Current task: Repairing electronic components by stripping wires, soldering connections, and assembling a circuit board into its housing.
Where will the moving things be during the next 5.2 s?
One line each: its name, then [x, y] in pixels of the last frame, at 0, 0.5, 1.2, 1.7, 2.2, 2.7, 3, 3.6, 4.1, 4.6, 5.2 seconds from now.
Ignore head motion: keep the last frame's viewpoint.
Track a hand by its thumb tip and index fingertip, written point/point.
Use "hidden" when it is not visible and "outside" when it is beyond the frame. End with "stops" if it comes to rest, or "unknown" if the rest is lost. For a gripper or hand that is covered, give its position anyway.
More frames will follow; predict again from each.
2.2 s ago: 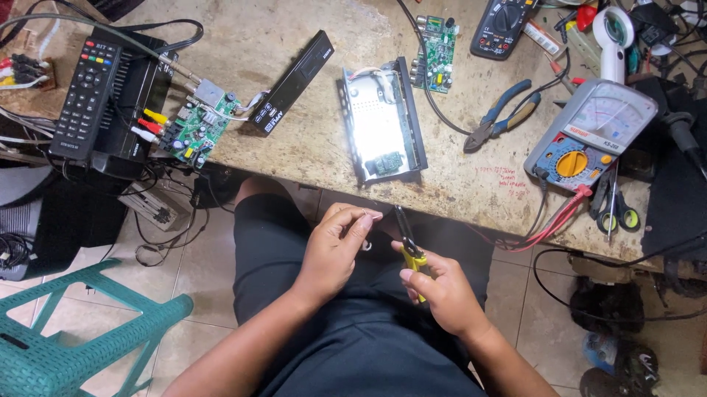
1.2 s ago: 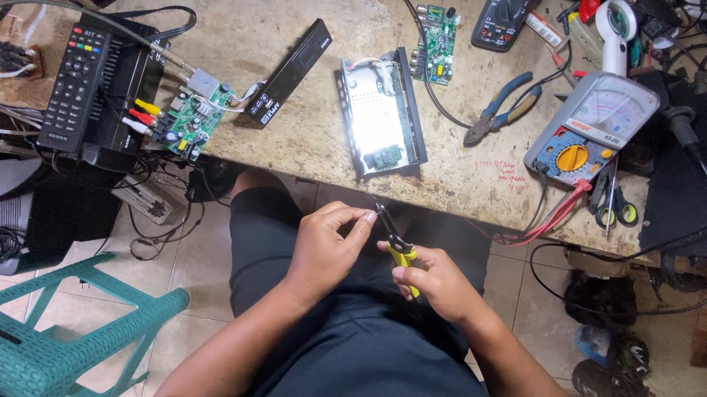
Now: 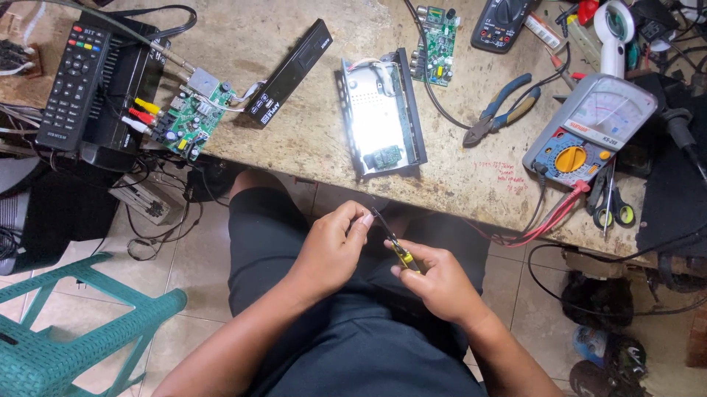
yellow-handled wire stripper: [401, 253] [416, 247] [478, 110] [481, 109] [481, 109] [481, 112] [506, 122] [496, 151] [497, 139] [477, 159] [481, 164]
short white wire: [368, 215] [347, 210] [352, 212] [370, 189] [378, 195] [379, 183] [407, 130] [467, 119] [436, 147] [437, 134] [448, 133]
left hand: [365, 217]/[372, 225] [376, 217]/[331, 230] [352, 212]/[367, 208] [372, 187]/[377, 188] [383, 186]/[389, 190] [383, 159]/[385, 164] [425, 126]/[421, 126] [472, 119]/[470, 117] [449, 124]/[452, 132] [440, 135]/[438, 133] [447, 136]/[448, 132]
right hand: [395, 269]/[385, 241] [406, 266]/[395, 238] [460, 134]/[515, 85] [394, 192]/[388, 170] [393, 191]/[393, 184] [464, 155]/[491, 136] [483, 148]/[509, 96] [497, 173]/[459, 160] [466, 169]/[505, 136] [480, 181]/[444, 171] [475, 193]/[445, 177]

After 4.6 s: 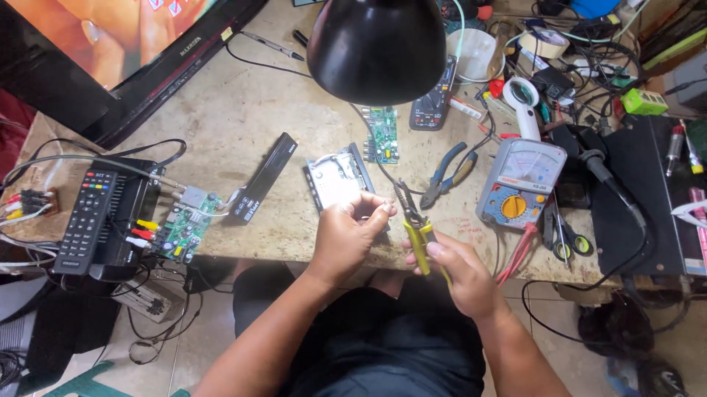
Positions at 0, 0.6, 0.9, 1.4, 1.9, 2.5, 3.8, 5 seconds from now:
yellow-handled wire stripper: [418, 227] [417, 233] [428, 210] stops
short white wire: [389, 207] [395, 207] [389, 208] [385, 165] [378, 173] [396, 160] [315, 191] [333, 229]
open metal housing with black front panel: [339, 183] [339, 183] [339, 183] [339, 183] [339, 183] [339, 183] [347, 179] [350, 156]
left hand: [391, 208]/[390, 206] [394, 209]/[394, 206] [391, 195]/[396, 195] [386, 138]/[394, 138] [393, 149]/[403, 150] [391, 155]/[393, 158] [322, 201]/[324, 201] [326, 277]/[288, 265]
right hand: [432, 241]/[404, 235] [429, 252]/[406, 241] [420, 238]/[442, 203] [412, 232]/[441, 200] [420, 199]/[422, 184] [403, 169]/[400, 153] [374, 187]/[381, 180] [368, 322]/[365, 313]

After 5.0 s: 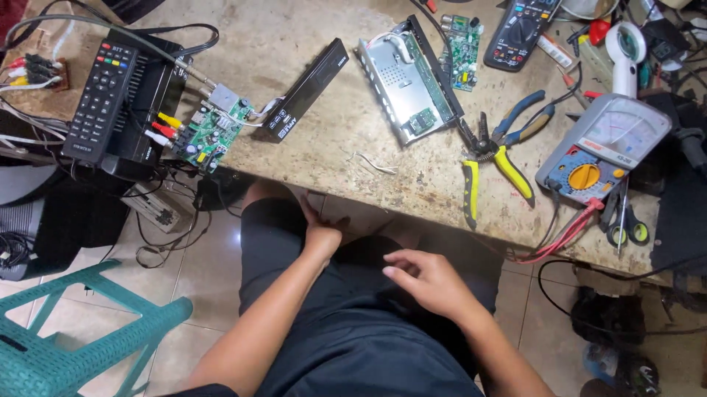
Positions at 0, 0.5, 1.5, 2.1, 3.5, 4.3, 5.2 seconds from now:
thin solder wire: hidden [361, 252] [410, 225] [358, 200] [557, 120] [563, 122] [343, 194]
grey and black soldering iron: [694, 152] [694, 152] [694, 152] outside outside outside [629, 240]
left hand: [345, 216]/[306, 197] [335, 225]/[346, 228] [381, 232]/[389, 239] [351, 200]/[359, 201] [575, 139]/[548, 128] [560, 130]/[529, 146] [356, 190]/[354, 184]
right hand: [389, 268]/[385, 258] [393, 269]/[393, 267] [597, 212]/[593, 198] outside outside/[698, 222] outside [622, 246]/[641, 233]

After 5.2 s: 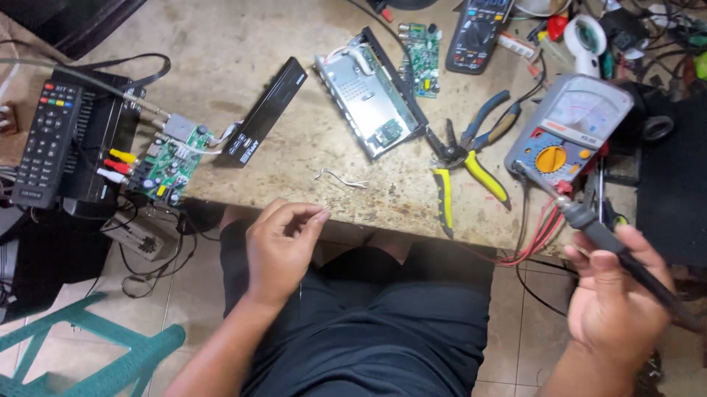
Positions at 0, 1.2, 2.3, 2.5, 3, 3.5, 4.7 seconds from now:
thin solder wire: [315, 221] [341, 195] stops
grey and black soldering iron: [610, 243] [442, 221] [439, 220] stops
left hand: [327, 215]/[325, 210] [345, 197]/[341, 195] [347, 196]/[341, 194] [347, 196]/[341, 190] [347, 196]/[340, 189] [346, 197]/[340, 186] [351, 197]/[342, 198]
right hand: [603, 250]/[621, 234] [447, 225]/[446, 216] [444, 224]/[442, 214] [444, 224]/[441, 214] [444, 224]/[441, 215] [447, 224]/[443, 214] [439, 222]/[437, 214]

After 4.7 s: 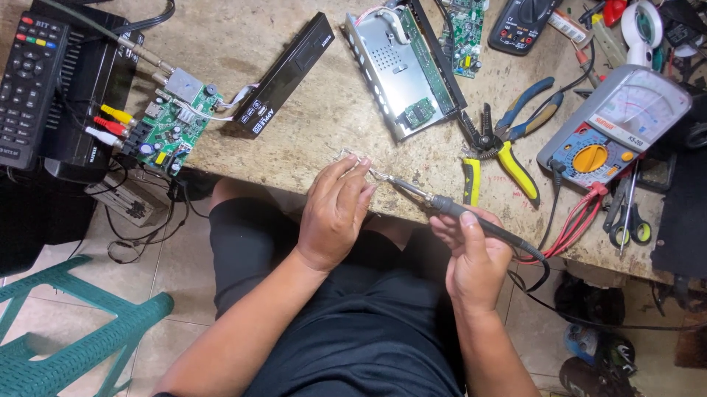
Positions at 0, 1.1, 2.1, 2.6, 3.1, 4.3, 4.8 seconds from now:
short white wire: [365, 165] [365, 166] [367, 163] [359, 132] [365, 140] [395, 166] [387, 160]
open metal housing with black front panel: [405, 68] [405, 68] [405, 68] [404, 82] [402, 75] [384, 122] [373, 127]
thin solder wire: [369, 179] [369, 179] [370, 180] [352, 239] hidden [384, 236] [370, 224]
grey and black soldering iron: [464, 214] [463, 215] [491, 231] [510, 126] [483, 108] [487, 171] [468, 176]
left hand: [375, 185]/[365, 184] [376, 182]/[365, 182] [373, 188]/[369, 166] [365, 165]/[354, 168] [373, 154]/[354, 162] [390, 172]/[371, 195] [391, 164]/[373, 178]
right hand: [463, 217]/[461, 208] [463, 218]/[460, 207] [491, 236]/[497, 222] [485, 136]/[485, 122] [452, 121]/[463, 96] [432, 182]/[472, 174] [428, 194]/[451, 183]

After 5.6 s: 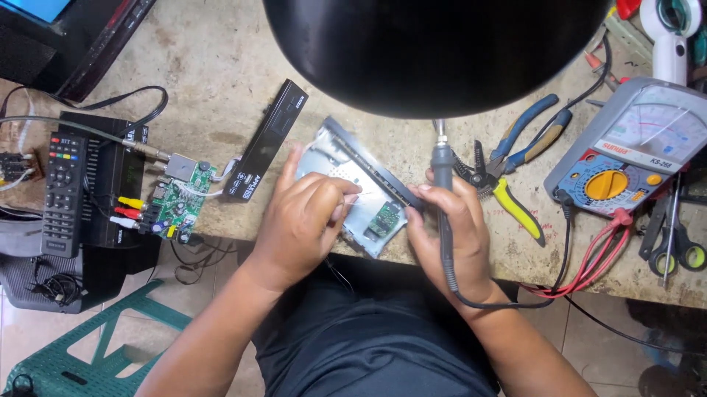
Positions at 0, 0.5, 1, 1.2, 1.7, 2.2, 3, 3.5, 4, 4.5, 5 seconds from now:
open metal housing with black front panel: [359, 190] [359, 208] [349, 207] stops
thin solder wire: [340, 276] [340, 275] [320, 283] [320, 282] [317, 285] [317, 285] [316, 285] [318, 286] [318, 286] [319, 286] [325, 284]
grey and black soldering iron: [443, 187] [550, 208] [564, 240] [526, 245] [499, 234] [495, 231] [491, 229] [493, 230] [502, 235] [539, 243] [556, 228]
left hand: [349, 198]/[344, 206] [349, 194]/[357, 211] [359, 201]/[357, 217] [356, 198]/[352, 218] [358, 196]/[351, 218] [363, 196]/[353, 219] [360, 196]/[354, 219] [361, 197]/[355, 220] [361, 195]/[354, 220] [359, 196]/[352, 219] [357, 202]/[354, 218]
right hand: [409, 212]/[420, 190] [528, 218]/[556, 193] [579, 248]/[576, 230] [531, 246]/[529, 234] [497, 234]/[496, 224] [492, 231]/[490, 221] [488, 230]/[486, 220] [491, 231]/[490, 219] [504, 234]/[503, 222] [547, 246]/[547, 233] [562, 251]/[576, 226]

